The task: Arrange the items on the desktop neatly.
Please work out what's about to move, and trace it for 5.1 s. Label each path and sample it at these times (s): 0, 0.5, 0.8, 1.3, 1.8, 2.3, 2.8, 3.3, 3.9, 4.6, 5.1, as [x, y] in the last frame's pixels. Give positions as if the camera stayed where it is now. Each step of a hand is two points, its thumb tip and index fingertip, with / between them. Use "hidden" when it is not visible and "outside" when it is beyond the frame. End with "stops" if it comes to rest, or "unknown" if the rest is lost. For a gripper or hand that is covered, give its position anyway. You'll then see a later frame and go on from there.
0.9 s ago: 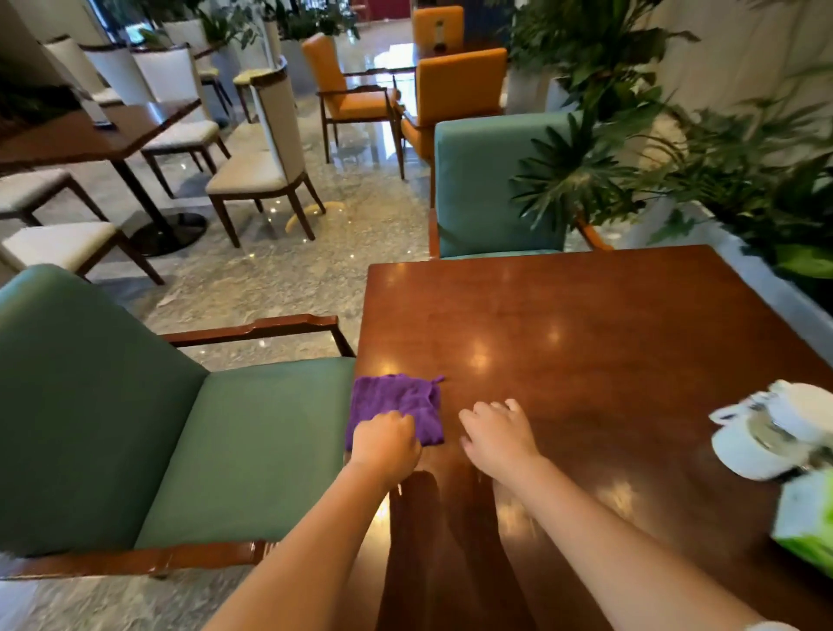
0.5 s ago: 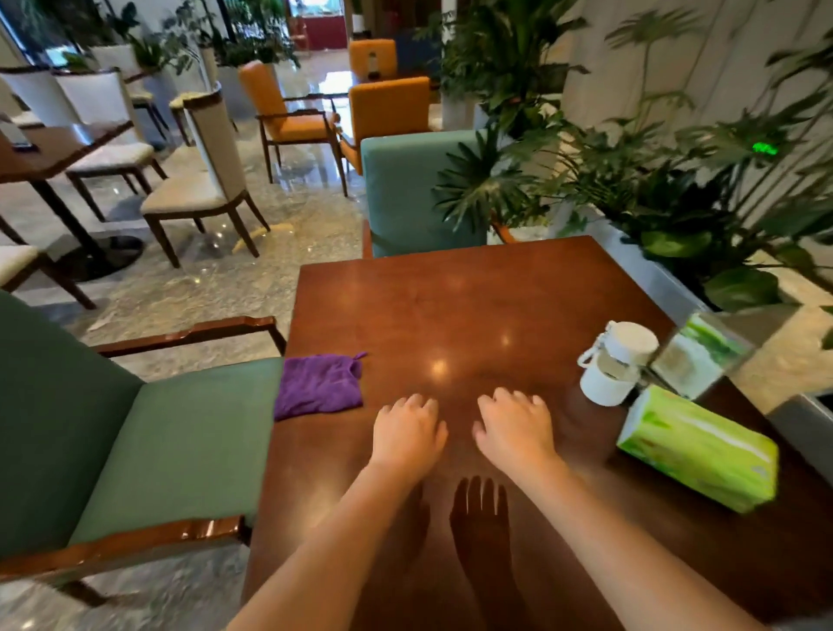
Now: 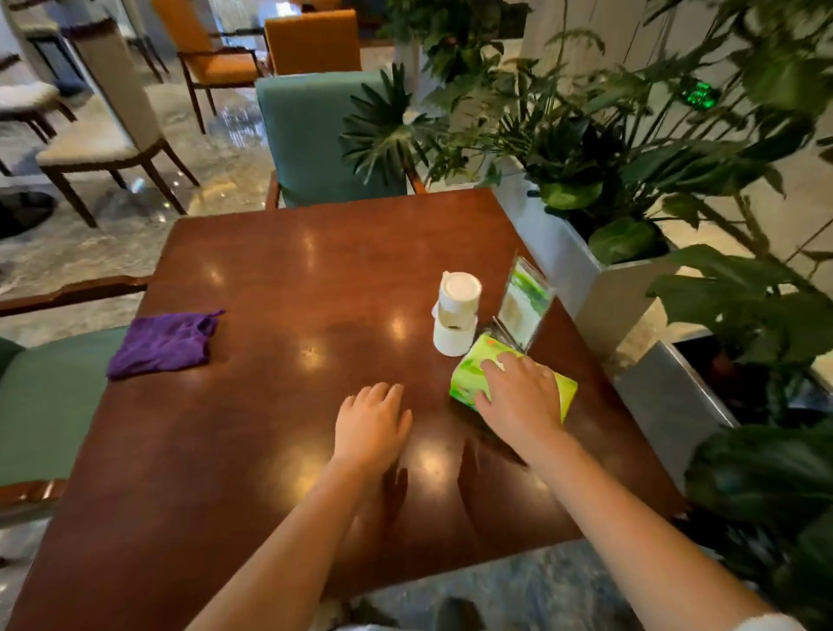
green tissue pack: [508, 384] [508, 384] [513, 384] [404, 357] [390, 327] [388, 316] stops
white lidded bottle: [456, 314] [456, 314] [456, 314] [456, 314] [456, 314] [456, 314] [456, 314] [457, 315] [361, 354] [250, 325] [238, 327]
left hand: [408, 411]/[399, 393] [395, 456]/[377, 416] [389, 461]/[370, 420] [388, 462]/[368, 423] [389, 462]/[368, 422] [389, 463]/[367, 423] [388, 462]/[367, 422] [388, 462]/[367, 422] stops
right hand: [480, 386]/[486, 361] [493, 420]/[494, 352] [501, 423]/[489, 358] [415, 393]/[394, 339] [402, 351]/[365, 311] [405, 332]/[357, 308] [389, 342]/[364, 294] [460, 313]/[440, 280] [360, 348]/[338, 309] [238, 323]/[216, 295] [223, 323]/[204, 296]

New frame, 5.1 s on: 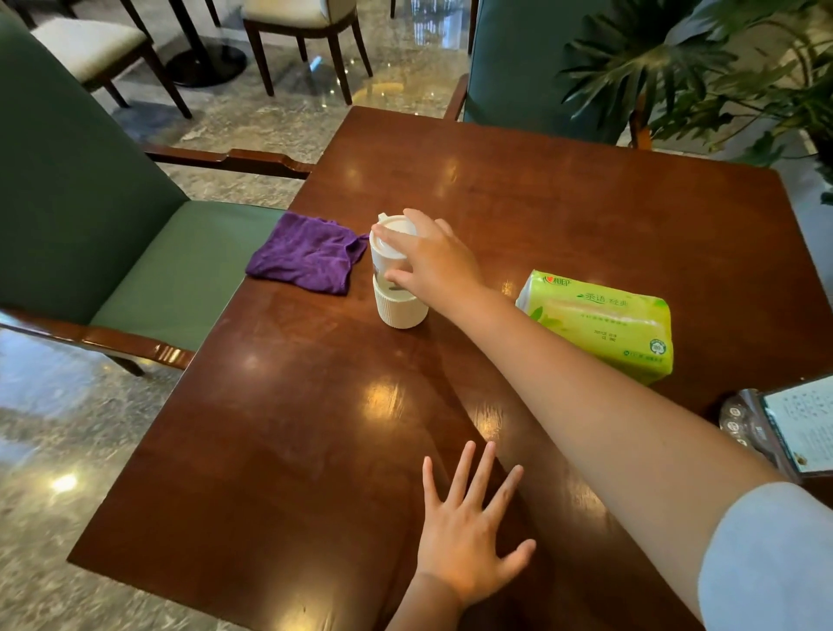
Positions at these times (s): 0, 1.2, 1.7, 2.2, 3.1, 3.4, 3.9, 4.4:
acrylic menu stand with black base: [787, 427] [787, 427] [826, 420] [639, 401] [471, 284] [478, 278] stops
right hand: [387, 266]/[375, 223] outside outside [755, 370]/[742, 354] [501, 225]/[491, 219] [514, 223]/[500, 207] [514, 227]/[486, 205] [515, 225]/[490, 202]

